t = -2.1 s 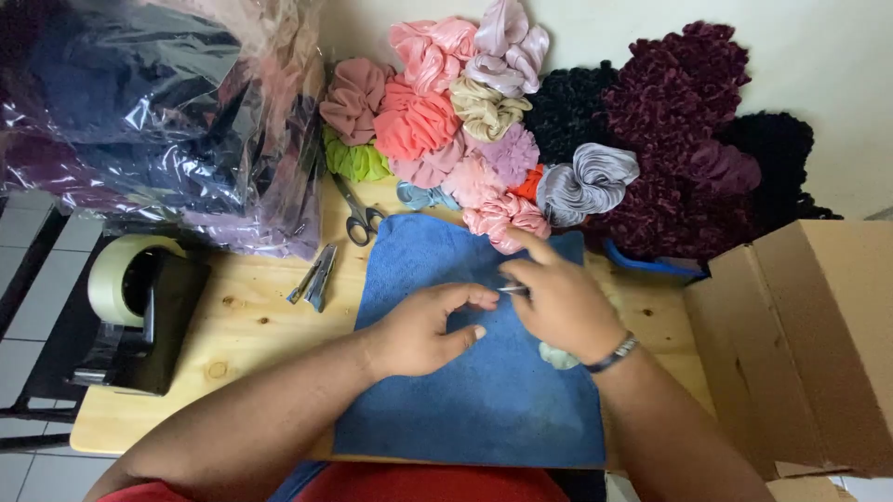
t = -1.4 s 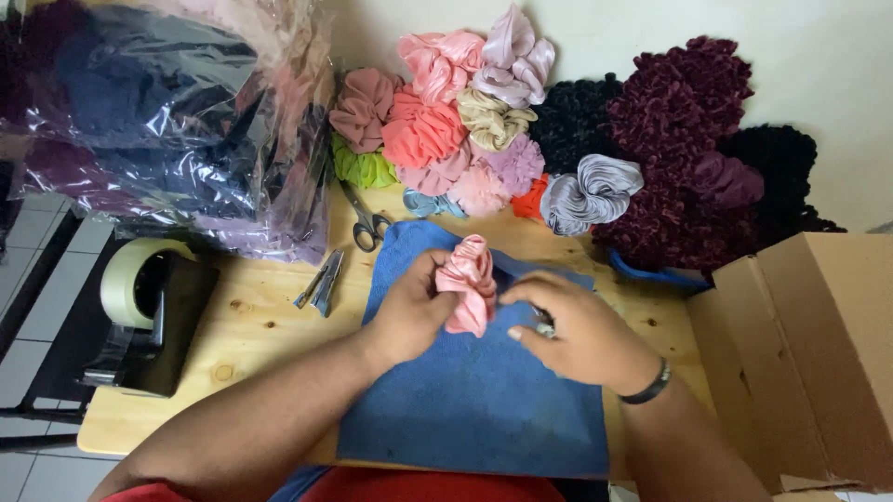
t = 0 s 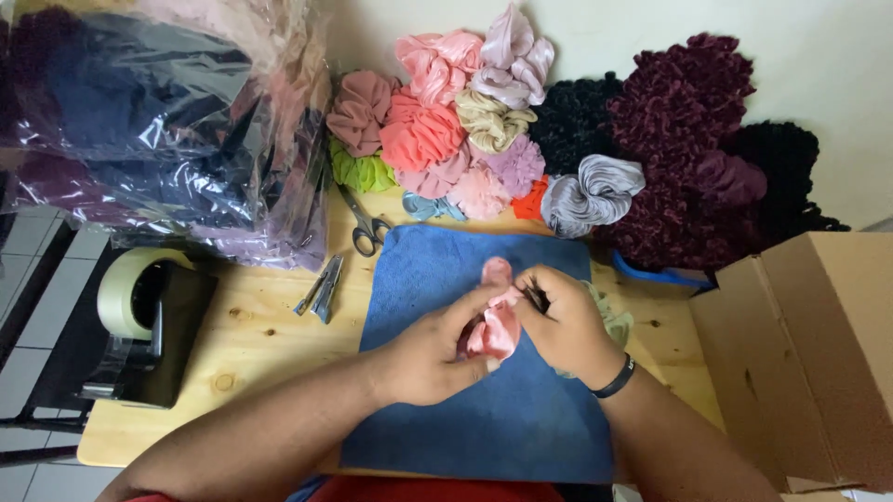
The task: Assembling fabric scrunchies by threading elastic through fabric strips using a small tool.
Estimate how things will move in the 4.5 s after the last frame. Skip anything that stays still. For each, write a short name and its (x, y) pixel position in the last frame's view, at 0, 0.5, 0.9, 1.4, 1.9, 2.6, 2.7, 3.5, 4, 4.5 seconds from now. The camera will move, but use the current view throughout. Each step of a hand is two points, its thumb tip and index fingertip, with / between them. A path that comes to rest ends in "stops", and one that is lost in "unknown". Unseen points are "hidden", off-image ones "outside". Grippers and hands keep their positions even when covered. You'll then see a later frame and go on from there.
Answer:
pink satin scrunchie: (495, 315) (479, 299) (483, 300) (485, 299) (486, 297) (490, 302) (491, 308) (491, 300) stops
small black thread snips: (536, 298) (524, 301) (531, 295) (510, 326) (536, 292) (529, 308) (527, 308) (549, 306) (539, 305) (539, 315)
left hand: (495, 359)/(509, 283) (481, 311)/(495, 278) (482, 310)/(486, 254) (481, 327)/(494, 278) (484, 318)/(479, 320) (484, 324)/(485, 307) (488, 320)/(485, 322) (483, 324)/(483, 310) (476, 314)/(485, 307) (481, 320)/(492, 301)
right hand: (516, 294)/(518, 293) (518, 301)/(491, 288) (526, 295)/(506, 280) (487, 331)/(474, 315) (527, 289)/(508, 282) (501, 314)/(497, 292) (500, 310)/(500, 296) (525, 307)/(516, 301) (520, 295)/(506, 292) (512, 307)/(507, 318)

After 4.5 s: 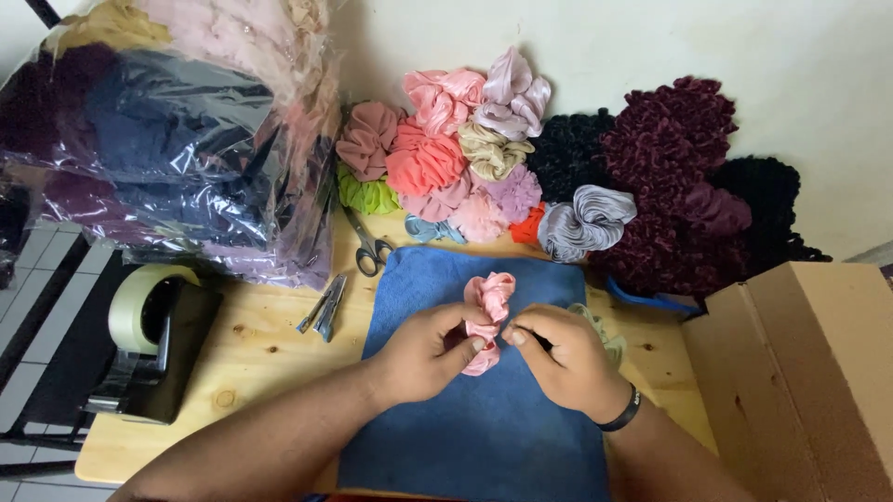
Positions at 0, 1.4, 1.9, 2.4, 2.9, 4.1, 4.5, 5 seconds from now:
small black thread snips: (536, 337) (539, 324) (551, 323) (541, 315) (542, 324) (551, 324) (532, 336) (527, 341)
left hand: (480, 342)/(490, 323) (481, 364)/(492, 300) (483, 358)/(502, 315) (494, 374)/(510, 333) (493, 372)/(495, 344) (494, 363)/(493, 351) (497, 361)/(478, 358) (495, 361)/(483, 350)
right hand: (510, 330)/(504, 339) (517, 321)/(507, 320) (530, 322)/(520, 305) (519, 314)/(510, 302) (514, 323)/(514, 324) (527, 323)/(517, 305) (500, 339)/(503, 335) (497, 352)/(506, 339)

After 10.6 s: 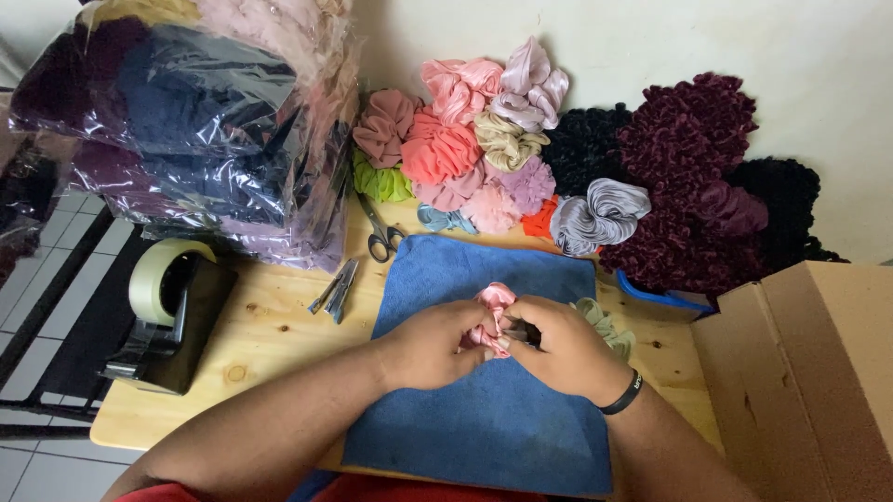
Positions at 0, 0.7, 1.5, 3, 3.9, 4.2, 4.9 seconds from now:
small black thread snips: (523, 332) (524, 332) (525, 332) (528, 325) (531, 328) (535, 319) (541, 311)
left hand: (491, 353)/(493, 336) (490, 355)/(493, 335) (488, 333)/(491, 321) (489, 343)/(496, 315) (485, 349)/(509, 299) (480, 357)/(500, 296) (494, 351)/(496, 324)
right hand: (505, 333)/(511, 331) (507, 335)/(510, 331) (506, 335)/(506, 327) (508, 323)/(501, 301) (502, 326)/(503, 297) (511, 321)/(507, 284) (528, 305)/(522, 307)

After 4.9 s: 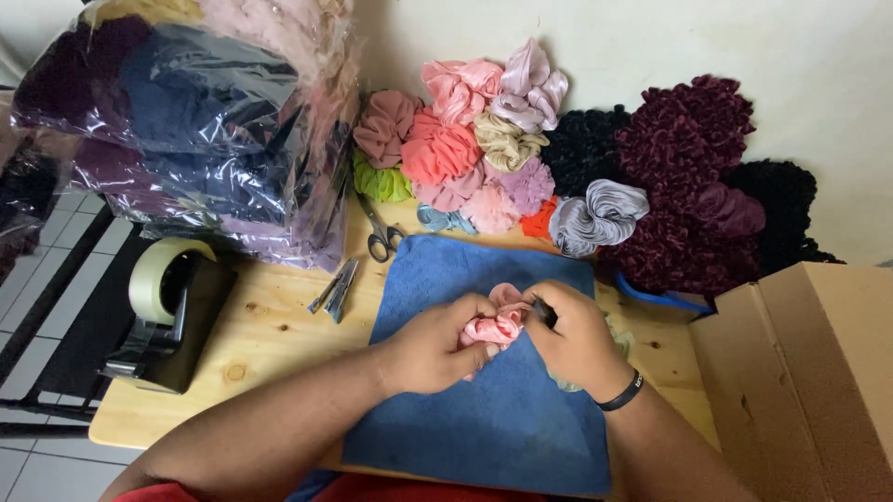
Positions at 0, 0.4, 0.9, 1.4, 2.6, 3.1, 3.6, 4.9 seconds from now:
left hand: (494, 352)/(496, 325) (490, 359)/(497, 338) (491, 364)/(501, 343) (490, 365)/(500, 344) (490, 366)/(500, 341) (491, 367)/(500, 343) (490, 367)/(501, 343) (503, 375)/(511, 349)
right hand: (528, 307)/(522, 308) (521, 311)/(515, 315) (517, 327)/(512, 324) (518, 326)/(510, 320) stops

